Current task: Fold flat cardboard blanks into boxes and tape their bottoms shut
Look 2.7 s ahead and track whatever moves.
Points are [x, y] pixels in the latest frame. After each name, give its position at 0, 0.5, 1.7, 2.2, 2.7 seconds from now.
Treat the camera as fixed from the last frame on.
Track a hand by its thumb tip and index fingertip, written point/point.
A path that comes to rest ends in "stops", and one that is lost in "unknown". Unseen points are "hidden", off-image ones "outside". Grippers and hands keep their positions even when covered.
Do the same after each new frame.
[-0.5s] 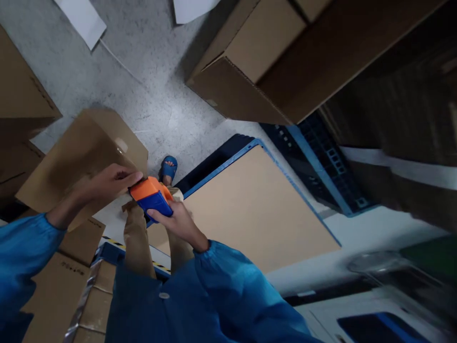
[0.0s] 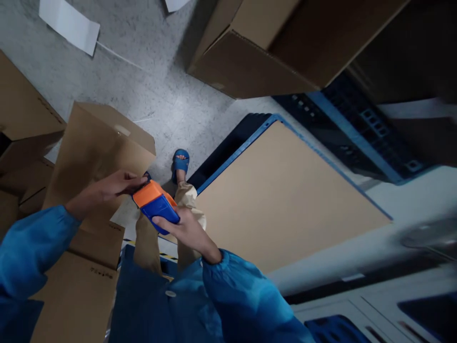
long brown cardboard box: [99, 164] [99, 164] hidden hidden [104, 153]
orange and blue tape dispenser: [155, 204] [172, 206] [187, 171] [171, 158] [134, 179]
left hand: [152, 178]/[139, 194] [73, 106]/[71, 112] unknown
right hand: [154, 220]/[170, 228] [170, 214]/[182, 225] [184, 175]/[189, 179] [159, 161]/[164, 164] [134, 184]/[135, 180]

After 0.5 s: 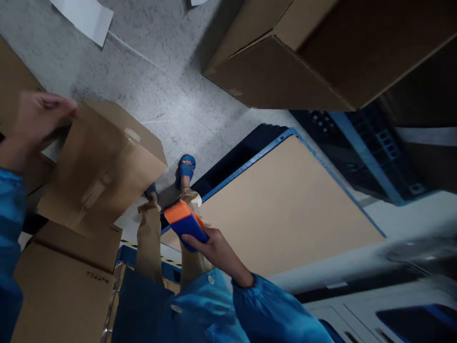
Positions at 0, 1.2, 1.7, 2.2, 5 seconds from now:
long brown cardboard box: [101, 167] hidden hidden [109, 154] hidden
orange and blue tape dispenser: [185, 223] [197, 180] [180, 164] [141, 187] [119, 182]
right hand: [184, 234]/[195, 245] [194, 184]/[199, 188] [167, 166]/[172, 169] [142, 193]/[142, 188] [130, 198]/[126, 189]

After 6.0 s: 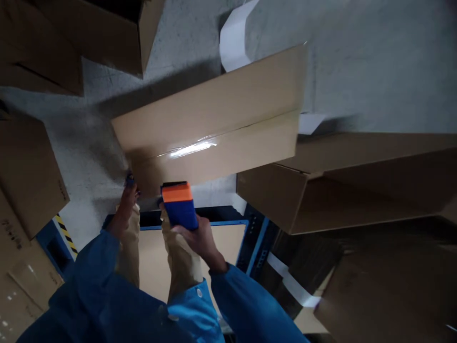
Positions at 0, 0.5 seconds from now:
long brown cardboard box: [211, 124] [233, 121]
orange and blue tape dispenser: [179, 205] [147, 217]
left hand: [137, 183]/[137, 185] [145, 195]/[143, 198]
right hand: [169, 224]/[182, 228] [138, 236]/[154, 240]

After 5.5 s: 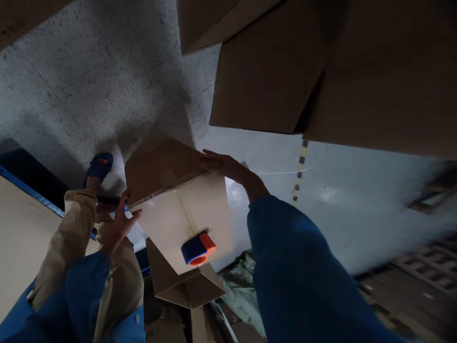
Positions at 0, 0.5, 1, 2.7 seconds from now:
right hand: [200, 166]/[199, 155] [220, 137]/[198, 148] [240, 147]/[214, 152] [196, 163]/[195, 153]

